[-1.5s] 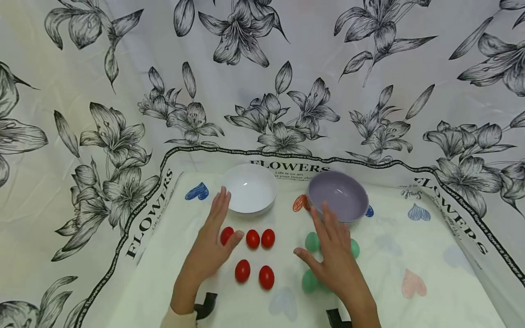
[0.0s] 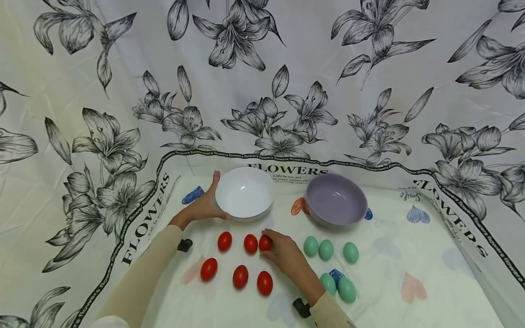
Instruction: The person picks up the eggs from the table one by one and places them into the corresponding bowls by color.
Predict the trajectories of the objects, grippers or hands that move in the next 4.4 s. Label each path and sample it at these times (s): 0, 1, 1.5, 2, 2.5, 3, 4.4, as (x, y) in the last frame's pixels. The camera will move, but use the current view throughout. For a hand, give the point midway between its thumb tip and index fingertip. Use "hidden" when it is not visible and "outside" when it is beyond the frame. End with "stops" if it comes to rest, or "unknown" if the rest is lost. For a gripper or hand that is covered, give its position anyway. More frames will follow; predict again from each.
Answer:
red egg: (265, 243) (245, 191) (235, 193) (233, 194) (237, 196) (233, 212) (233, 212)
right hand: (256, 244) (236, 194) (226, 196) (225, 196) (230, 193) (252, 195) (255, 284)

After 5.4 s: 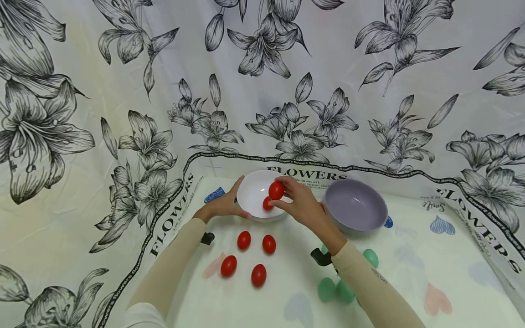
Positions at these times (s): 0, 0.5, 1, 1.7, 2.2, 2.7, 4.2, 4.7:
red egg: (276, 190) (267, 193) (269, 198) (267, 203) (271, 206) stops
red egg: (269, 244) (269, 244) (269, 244) (269, 244) (269, 244) (269, 244) (271, 244) (276, 236)
right hand: (267, 193) (258, 194) (261, 200) (259, 205) (268, 189) (301, 199) (264, 247) (270, 238)

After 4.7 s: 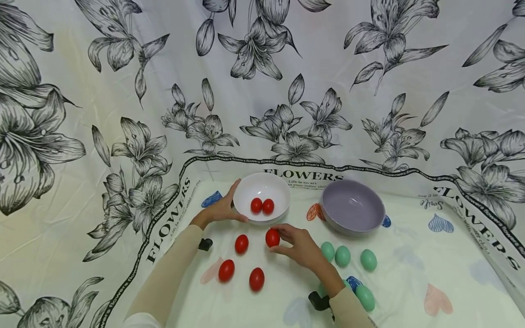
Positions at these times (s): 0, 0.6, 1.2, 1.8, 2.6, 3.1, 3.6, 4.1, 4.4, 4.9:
red egg: (272, 238) (287, 201) (282, 192) (275, 199) (271, 207) stops
right hand: (266, 241) (281, 204) (275, 193) (267, 204) (268, 210) (266, 210) (262, 194) (268, 210) (255, 254) (246, 284)

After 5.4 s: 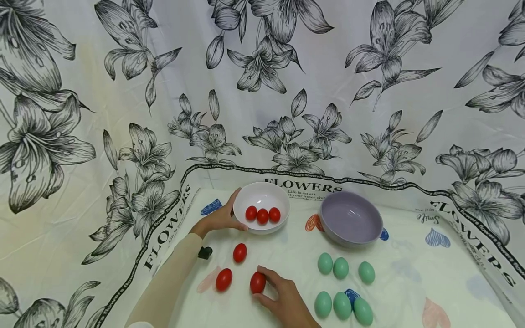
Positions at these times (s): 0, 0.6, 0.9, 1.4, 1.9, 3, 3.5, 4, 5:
red egg: (258, 282) (270, 213) (262, 187) (256, 191) (259, 198) (254, 203) (257, 203) stops
right hand: (249, 283) (262, 215) (256, 189) (248, 192) (251, 199) (246, 206) (248, 205) (253, 189) (241, 235)

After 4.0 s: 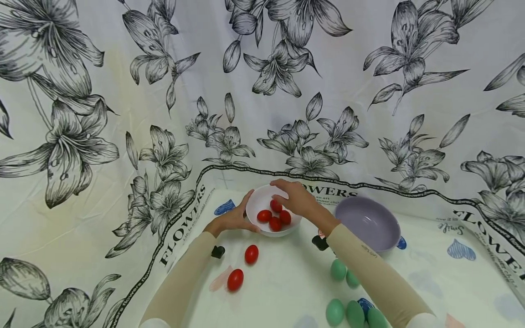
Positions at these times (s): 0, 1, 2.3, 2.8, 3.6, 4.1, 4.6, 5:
red egg: (251, 254) (251, 254) (256, 251) (266, 231) (285, 191) (281, 198) (284, 205) (284, 208)
right hand: (266, 192) (252, 237) (250, 253) (261, 233) (279, 193) (276, 202) (281, 208) (281, 210)

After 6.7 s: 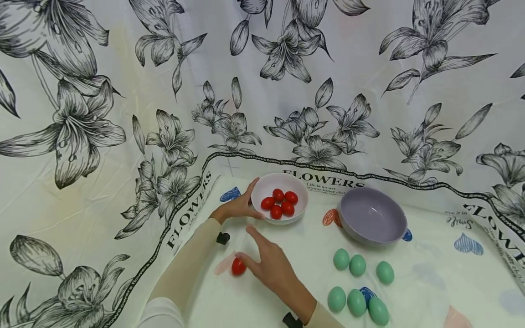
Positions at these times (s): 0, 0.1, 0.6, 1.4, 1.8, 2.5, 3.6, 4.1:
red egg: (239, 266) (239, 266) (241, 264) (256, 230) (277, 179) (267, 183) (264, 194) (267, 195)
right hand: (236, 242) (230, 253) (232, 265) (247, 232) (270, 180) (260, 183) (258, 193) (267, 178)

